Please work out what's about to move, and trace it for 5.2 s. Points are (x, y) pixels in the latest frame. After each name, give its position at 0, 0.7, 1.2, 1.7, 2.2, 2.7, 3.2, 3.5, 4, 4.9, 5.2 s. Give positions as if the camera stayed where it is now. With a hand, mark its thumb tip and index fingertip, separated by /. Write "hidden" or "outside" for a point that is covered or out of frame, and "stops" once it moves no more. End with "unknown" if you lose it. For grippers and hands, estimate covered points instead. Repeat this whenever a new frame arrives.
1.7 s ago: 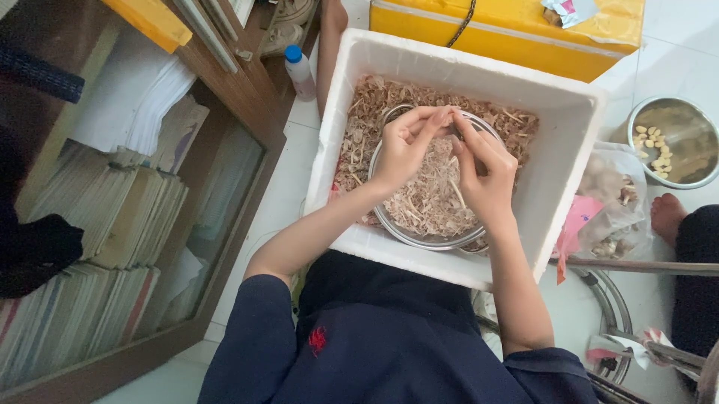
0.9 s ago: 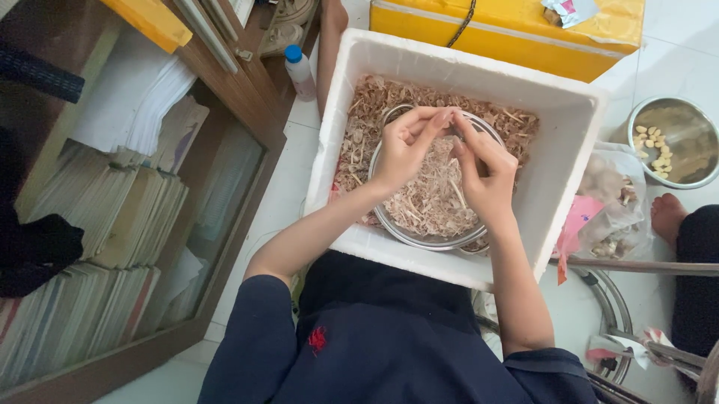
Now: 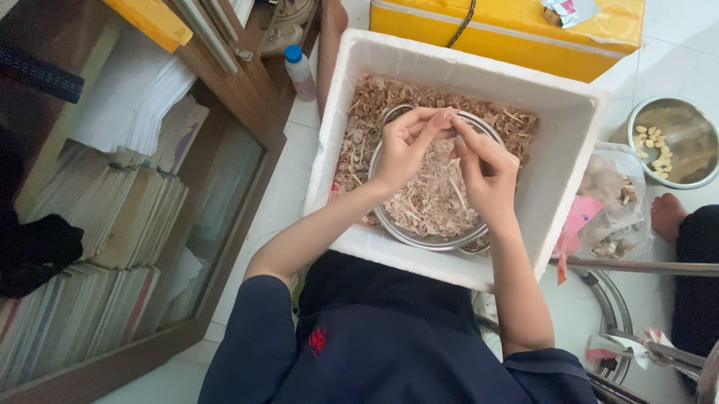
left hand: (444, 115)/(453, 108) (445, 115)/(452, 110) (443, 115)/(451, 111) (441, 112)/(452, 108) (432, 105)/(444, 114) (449, 120)/(441, 105) (449, 123)/(448, 97) (448, 125)/(448, 108) (439, 127)/(443, 111) (446, 135)/(449, 113) (445, 133)/(448, 113)
right hand: (459, 139)/(453, 119) (459, 139)/(453, 116) (464, 137)/(456, 118) (472, 132)/(465, 110) (472, 131)/(464, 110) (471, 133)/(463, 113) (474, 133)/(468, 112) (471, 133)/(466, 110) (454, 145)/(454, 119) stops

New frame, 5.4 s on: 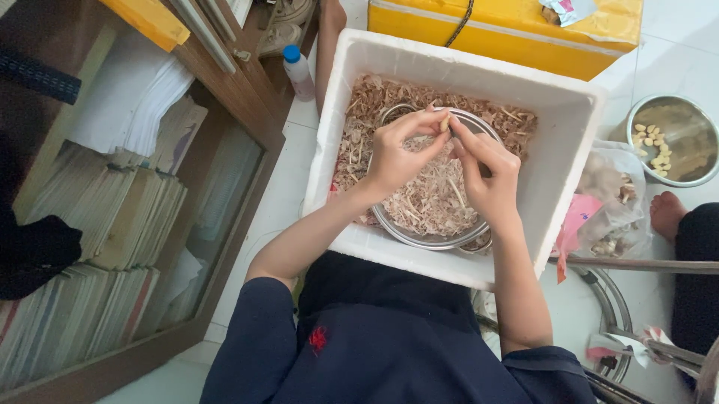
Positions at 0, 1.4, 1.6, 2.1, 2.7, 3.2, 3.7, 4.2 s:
small knife: (452, 132) (472, 122) (468, 124) (464, 128) (452, 132) stops
right hand: (459, 141)/(452, 121) (479, 131)/(473, 110) (475, 133)/(469, 113) (473, 133)/(466, 114) (456, 142)/(452, 117) (458, 141)/(450, 119) stops

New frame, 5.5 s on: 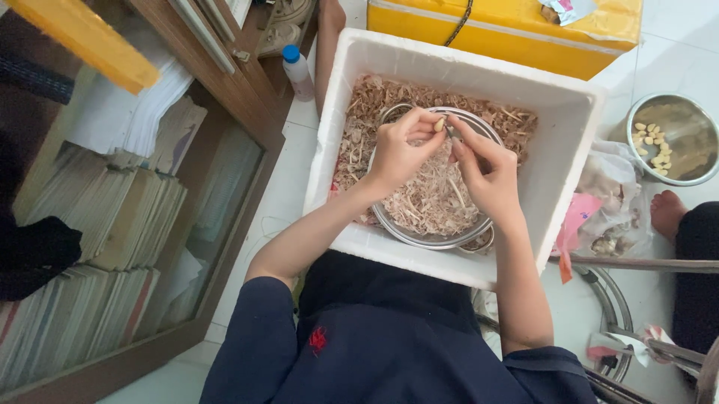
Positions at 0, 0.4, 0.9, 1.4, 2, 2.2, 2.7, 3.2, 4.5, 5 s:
left hand: (445, 130)/(443, 118) (446, 134)/(445, 121) (446, 130)/(447, 117) (444, 127)/(447, 102) (442, 126)/(445, 107) (440, 126)/(442, 108) (444, 125)/(447, 112) (446, 126)/(449, 116) (446, 127)/(448, 122) (445, 128)/(449, 123)

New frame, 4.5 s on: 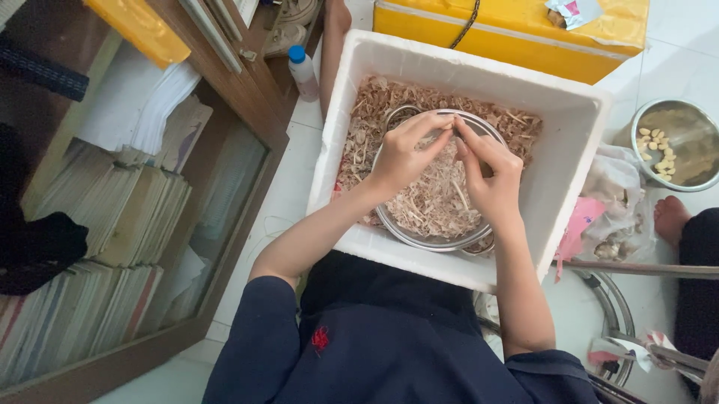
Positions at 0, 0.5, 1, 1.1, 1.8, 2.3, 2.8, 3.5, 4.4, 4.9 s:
small knife: (456, 132) (455, 132) (456, 133) (456, 133) (456, 133) (456, 134) (465, 129) (481, 124) (463, 128) (462, 129)
left hand: (449, 129)/(452, 124) (449, 130)/(453, 125) (450, 129)/(451, 119) (450, 130)/(451, 120) (449, 129)/(451, 119) (449, 130)/(448, 121) (453, 132)/(453, 124) (458, 137)/(459, 128) (453, 121)/(456, 108) (451, 119)/(453, 111)
right hand: (463, 142)/(457, 122) (462, 141)/(456, 122) (461, 141)/(456, 121) (462, 140)/(457, 120) (461, 144)/(458, 120) (462, 143)/(456, 122) (470, 136)/(461, 118) (486, 133)/(480, 111) (472, 140)/(468, 117) (469, 141)/(466, 117)

